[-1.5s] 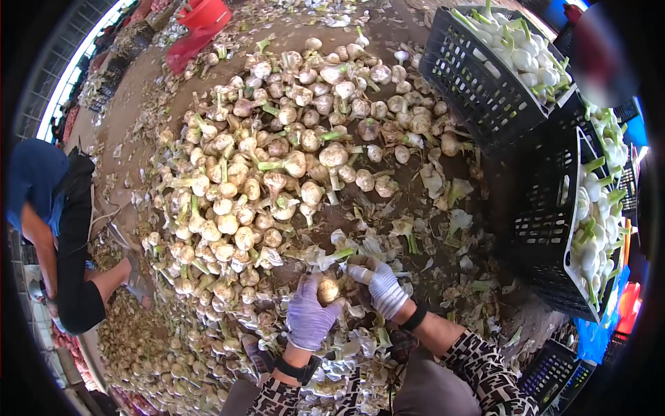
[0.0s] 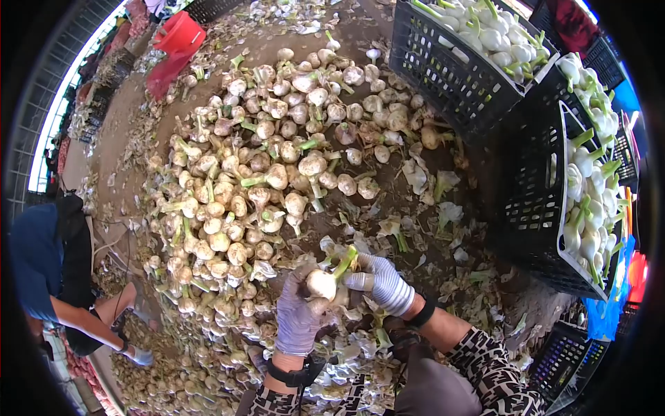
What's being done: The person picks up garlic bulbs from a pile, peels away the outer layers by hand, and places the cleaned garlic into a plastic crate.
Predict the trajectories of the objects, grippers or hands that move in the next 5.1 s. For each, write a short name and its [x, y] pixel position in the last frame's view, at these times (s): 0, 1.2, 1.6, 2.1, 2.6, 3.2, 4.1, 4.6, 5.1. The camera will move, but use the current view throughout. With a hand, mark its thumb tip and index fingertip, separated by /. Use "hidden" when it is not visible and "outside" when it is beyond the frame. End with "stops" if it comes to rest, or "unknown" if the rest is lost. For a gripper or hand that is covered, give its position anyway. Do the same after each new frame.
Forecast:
garlic bulb: [321, 284] [348, 270] [349, 275] [344, 273] [339, 277] [339, 280] [364, 263] hidden hidden
garlic bulb: [368, 188] [368, 188] [368, 188] [368, 188] [368, 188] [368, 188] [368, 188] [368, 188] [336, 267]
left hand: [328, 299]/[316, 270] [356, 322]/[355, 304] [336, 294]/[324, 275] [334, 290]/[327, 270] [338, 284]/[332, 272] [333, 289]/[332, 268] [320, 294]/[317, 289] [382, 361]/[391, 346] [347, 281]/[327, 252]
right hand: [346, 282]/[338, 263] [371, 251]/[367, 253] [372, 260]/[368, 257] [361, 272]/[362, 264] [351, 294]/[355, 279] [350, 301]/[356, 289] [390, 256]/[379, 251] [407, 181]/[408, 157] [355, 247]/[349, 244]

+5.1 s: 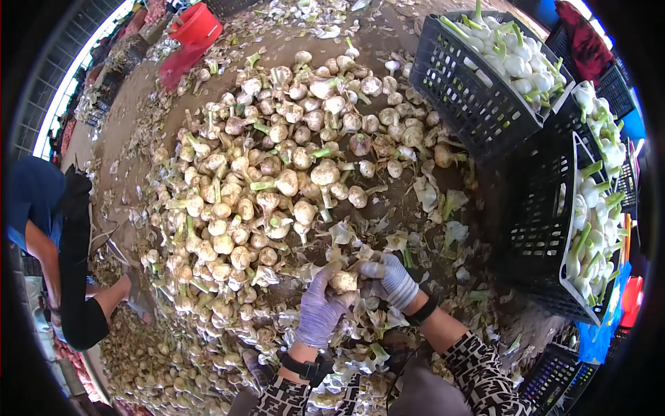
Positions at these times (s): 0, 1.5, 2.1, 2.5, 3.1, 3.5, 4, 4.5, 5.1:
garlic bulb: [344, 281] [335, 300] [320, 324] [341, 307] [352, 290] [351, 293] [358, 299] [382, 281] hidden
left hand: [355, 296]/[337, 265] [335, 299]/[336, 294] [284, 310]/[325, 305] [343, 307]/[331, 286] [347, 312]/[337, 289] [338, 302]/[336, 288] [345, 301]/[344, 306] [339, 306]/[337, 296] [356, 369]/[364, 361]
right hand: [365, 262]/[358, 258] [353, 299]/[347, 288] [360, 320]/[344, 296] [357, 302]/[350, 287] [365, 302]/[370, 290] [363, 307]/[364, 296] [374, 296]/[374, 286] [401, 275]/[383, 271] [444, 212]/[436, 181]

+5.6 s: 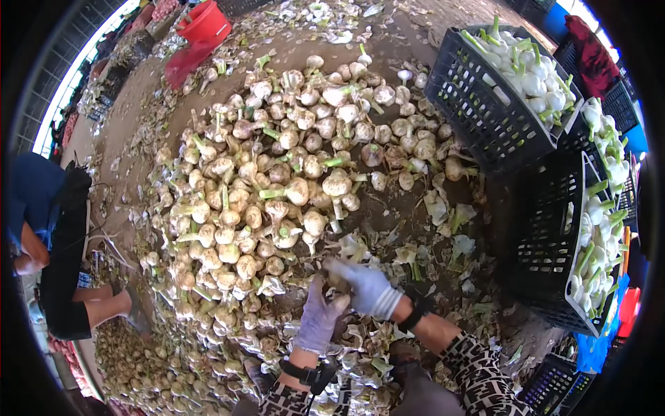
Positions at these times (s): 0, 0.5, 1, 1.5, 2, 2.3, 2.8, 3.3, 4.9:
garlic bulb: [337, 283] [354, 308] [343, 321] [337, 333] [342, 331] [342, 338] [328, 348] [338, 343] [343, 364]
left hand: [345, 298]/[332, 277] [365, 321]/[349, 296] [337, 331]/[337, 301] [322, 333]/[336, 317] [328, 337]/[337, 316] [310, 336]/[349, 327] [304, 338]/[333, 333] [328, 335]/[334, 309] [327, 359]/[340, 326]
right hand: [353, 284]/[330, 260] [363, 293]/[359, 274] [363, 315]/[356, 292] [354, 335]/[346, 316] [363, 327]/[358, 318] [362, 334]/[367, 329] [378, 327]/[383, 320] [363, 331]/[358, 316] [358, 331]/[352, 322]

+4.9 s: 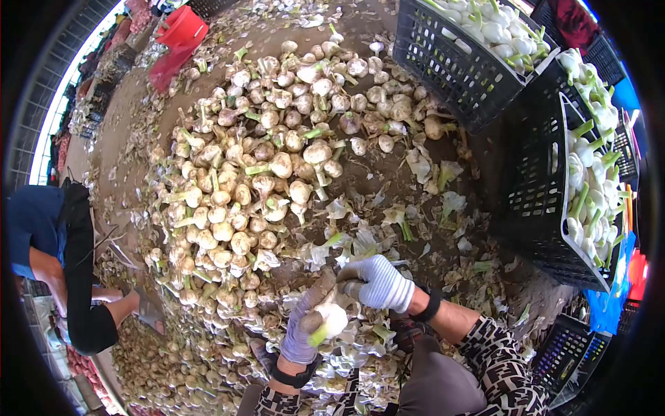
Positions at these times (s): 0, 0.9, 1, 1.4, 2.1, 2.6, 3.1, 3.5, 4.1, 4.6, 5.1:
garlic bulb: [329, 320] [370, 251] [437, 217] hidden hidden hidden hidden hidden hidden hidden hidden
garlic bulb: hidden hidden hidden hidden hidden hidden [310, 296] [342, 332] [322, 368] [339, 341] [357, 322]
left hand: [314, 317]/[328, 284] [369, 364]/[376, 357] [330, 330]/[332, 319] [174, 272]/[159, 269] [205, 217]/[191, 215] [291, 286]/[275, 266] [328, 314]/[304, 273] [362, 347]/[327, 315] [277, 366]/[313, 344] [317, 357]/[343, 324] [327, 320]/[334, 297]
right hand: [346, 288]/[339, 281] [388, 233]/[373, 233] [442, 216]/[427, 203] [495, 180]/[463, 163] [441, 191]/[419, 191] [329, 250]/[320, 226] [333, 298]/[323, 282] [355, 307]/[340, 296] [361, 361]/[353, 347] [363, 321]/[341, 306] [379, 307]/[370, 303]

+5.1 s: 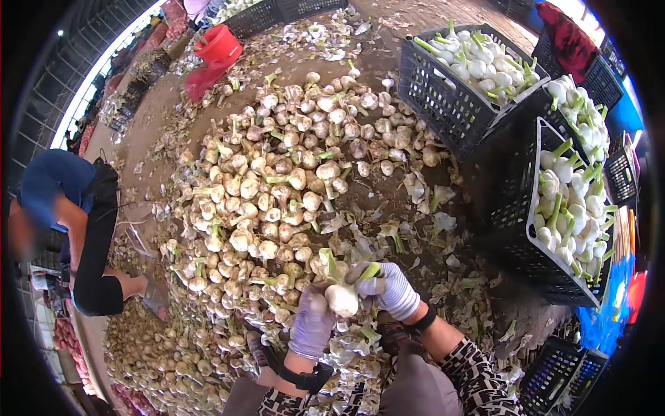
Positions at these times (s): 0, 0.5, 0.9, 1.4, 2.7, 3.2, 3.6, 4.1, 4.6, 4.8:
garlic bulb: [342, 298] [364, 296] [353, 280] [358, 281] hidden hidden hidden hidden hidden hidden
garlic bulb: hidden hidden hidden hidden [335, 299] [335, 306] [334, 300] [327, 296] [324, 306] [317, 314]
left hand: [317, 291]/[326, 280] [332, 321]/[321, 305] [355, 314]/[353, 306] [339, 336]/[344, 332] [346, 315]/[327, 292] [335, 311]/[326, 294] [348, 312]/[323, 286] [307, 295]/[329, 291] [296, 292]/[331, 298] [285, 300]/[327, 307]
right hand: [360, 285]/[354, 283] [362, 273]/[360, 279] [375, 262]/[376, 264] [375, 269]/[363, 269] [352, 290]/[348, 290] [352, 296]/[349, 288] [349, 295]/[341, 289] [356, 298]/[343, 276] [347, 311]/[347, 307] [354, 306]/[357, 305]

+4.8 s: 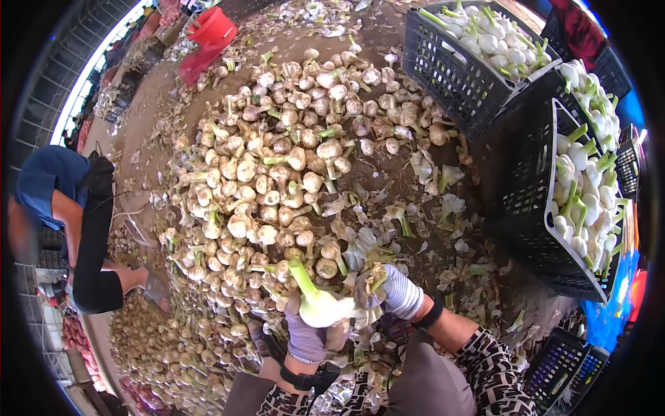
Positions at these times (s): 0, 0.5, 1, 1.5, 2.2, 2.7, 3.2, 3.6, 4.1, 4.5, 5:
garlic bulb: [319, 307] [343, 290] [361, 271] [353, 279] [539, 231] hidden hidden hidden hidden hidden hidden
garlic bulb: [326, 268] [326, 268] [326, 268] [326, 268] [326, 268] [317, 274] [330, 293] [334, 291] [333, 294] [329, 286] [363, 276]
left hand: [284, 293]/[329, 298] [352, 298]/[337, 278] [343, 321]/[337, 293] [335, 286]/[333, 275] [344, 358]/[350, 351] [313, 311]/[306, 291] [340, 305]/[330, 285] [340, 301]/[331, 282] [332, 291]/[336, 284] [330, 287]/[335, 280] [330, 297]/[317, 278]
right hand: [359, 298]/[362, 297] [358, 292]/[355, 276] [375, 280]/[377, 266] [368, 293]/[367, 281] [509, 228]/[494, 205] [330, 267]/[327, 259] [337, 276]/[332, 266] [351, 283]/[343, 268] [356, 293]/[344, 269] [369, 267]/[362, 249] [380, 255]/[369, 253]

